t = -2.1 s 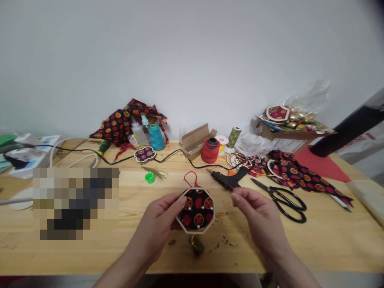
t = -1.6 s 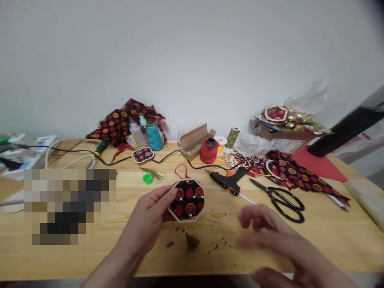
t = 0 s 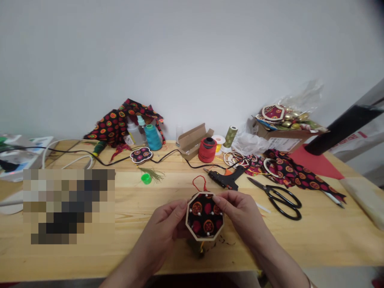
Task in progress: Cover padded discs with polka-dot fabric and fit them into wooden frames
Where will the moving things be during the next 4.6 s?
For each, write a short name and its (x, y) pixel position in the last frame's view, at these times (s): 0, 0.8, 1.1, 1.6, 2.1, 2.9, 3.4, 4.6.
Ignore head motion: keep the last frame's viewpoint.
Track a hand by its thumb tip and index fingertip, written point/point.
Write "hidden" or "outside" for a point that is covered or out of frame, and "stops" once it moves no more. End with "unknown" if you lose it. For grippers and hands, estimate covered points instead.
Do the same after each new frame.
octagonal framed fabric ornament with tassel: (205, 217) (203, 213) (200, 211) (205, 197) (203, 209) stops
left hand: (193, 202)/(202, 202) (192, 205)/(197, 203) (192, 202)/(196, 202) (182, 198)/(199, 198) unknown
right hand: (212, 197)/(213, 206) (219, 190)/(211, 207) (215, 203)/(211, 214) (219, 195)/(217, 199) (212, 206)/(211, 215) (220, 202)/(219, 195) (211, 227)/(211, 183) (213, 220)/(208, 187)

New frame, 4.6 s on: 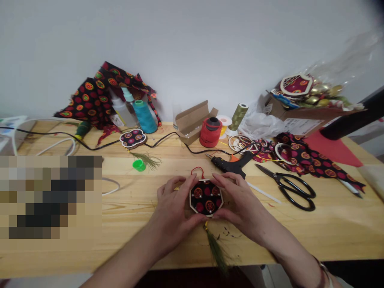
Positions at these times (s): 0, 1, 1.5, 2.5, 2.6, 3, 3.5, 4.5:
left hand: (201, 211)/(196, 177) (201, 211)/(206, 193) (202, 211)/(207, 193) (202, 210)/(203, 180) (202, 210)/(201, 177) (202, 210)/(202, 175) stops
right hand: (215, 210)/(211, 176) (220, 206)/(220, 175) (220, 205)/(218, 181) (214, 211)/(214, 179) (214, 211)/(214, 180) (213, 211)/(214, 180) (207, 222)/(210, 179) (215, 213)/(220, 177)

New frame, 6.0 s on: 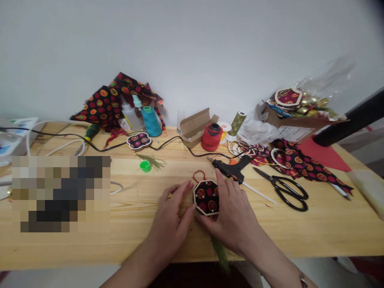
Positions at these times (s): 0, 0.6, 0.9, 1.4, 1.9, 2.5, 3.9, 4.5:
octagonal framed fabric ornament with tassel: (208, 198) (210, 198) (210, 198) (212, 199) (213, 198) (213, 198) (216, 206) (220, 217)
left hand: (190, 202)/(191, 182) (195, 205)/(195, 184) (194, 205)/(194, 184) (194, 205)/(196, 183) (196, 200)/(185, 181) (192, 192)/(189, 184) (202, 194)/(205, 195) (206, 206)/(215, 199)
right hand: (202, 209)/(215, 171) (208, 211)/(213, 176) (208, 211)/(212, 176) (207, 212)/(211, 177) (208, 211)/(209, 176) (211, 209)/(208, 175) (210, 227)/(215, 183) (216, 196)/(217, 204)

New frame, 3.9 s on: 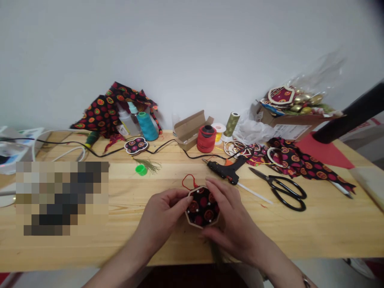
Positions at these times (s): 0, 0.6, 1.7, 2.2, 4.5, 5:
octagonal framed fabric ornament with tassel: (202, 207) (205, 218) (197, 195) (192, 187) (342, 206) (342, 206)
black polka-dot fabric strip: (305, 165) (305, 165) (305, 165) (305, 165) (305, 165) (298, 155)
left hand: (194, 196)/(198, 197) (197, 207)/(205, 200) (191, 197)/(196, 190) (186, 189)/(191, 185) stops
right hand: (203, 229)/(206, 185) (205, 197)/(208, 205) (211, 169)/(202, 182) (205, 182)/(206, 193) unknown

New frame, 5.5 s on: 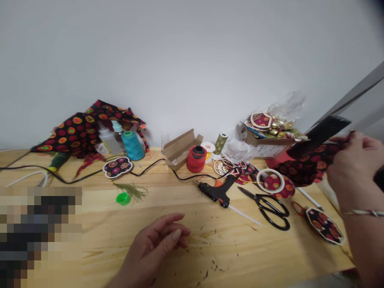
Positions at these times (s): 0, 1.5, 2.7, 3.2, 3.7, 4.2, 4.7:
black polka-dot fabric strip: (312, 163) (286, 179) stops
red fabric-covered padded disc: (281, 186) hidden (166, 210) (184, 220) (184, 201) (164, 214) (157, 202)
round wooden ring frame: (271, 181) hidden (176, 223) (176, 223) (176, 223) (176, 223) (182, 214)
left hand: (181, 226)/(183, 217) (183, 227)/(185, 218) (150, 215)/(154, 211) (168, 224)/(173, 218) (160, 213)/(169, 210) (155, 208)/(153, 198) (147, 206)/(141, 195)

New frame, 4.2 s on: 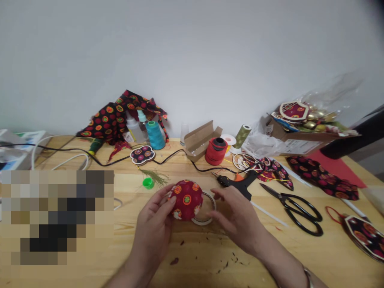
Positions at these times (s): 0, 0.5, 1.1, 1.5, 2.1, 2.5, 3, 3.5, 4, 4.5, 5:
red fabric-covered padded disc: (185, 200) (179, 188) (204, 200) (204, 199) (194, 194) (197, 206) (194, 205) (195, 206) (194, 187) (196, 190) (197, 191)
round wooden ring frame: (202, 208) (205, 202) (205, 199) (206, 199) (204, 208) stops
black scissors: (293, 208) (293, 208) (293, 208) (293, 208) (293, 208) (293, 208) (293, 206) (269, 203) (238, 198) (231, 186) (219, 186)
left hand: (178, 193)/(175, 184) (171, 191)/(165, 180) (194, 206)/(194, 187) (192, 205)/(192, 187) (181, 196)/(181, 182) (197, 208)/(198, 194) (196, 209)/(194, 193) (199, 210)/(196, 193) (197, 187)/(196, 173) (196, 191)/(197, 176) (197, 188)/(199, 176)
right hand: (210, 210)/(210, 192) (205, 215)/(210, 184) (202, 217)/(212, 186) (203, 218)/(213, 186) (212, 205)/(211, 190) (226, 200)/(218, 204) (311, 218)/(294, 203) unknown

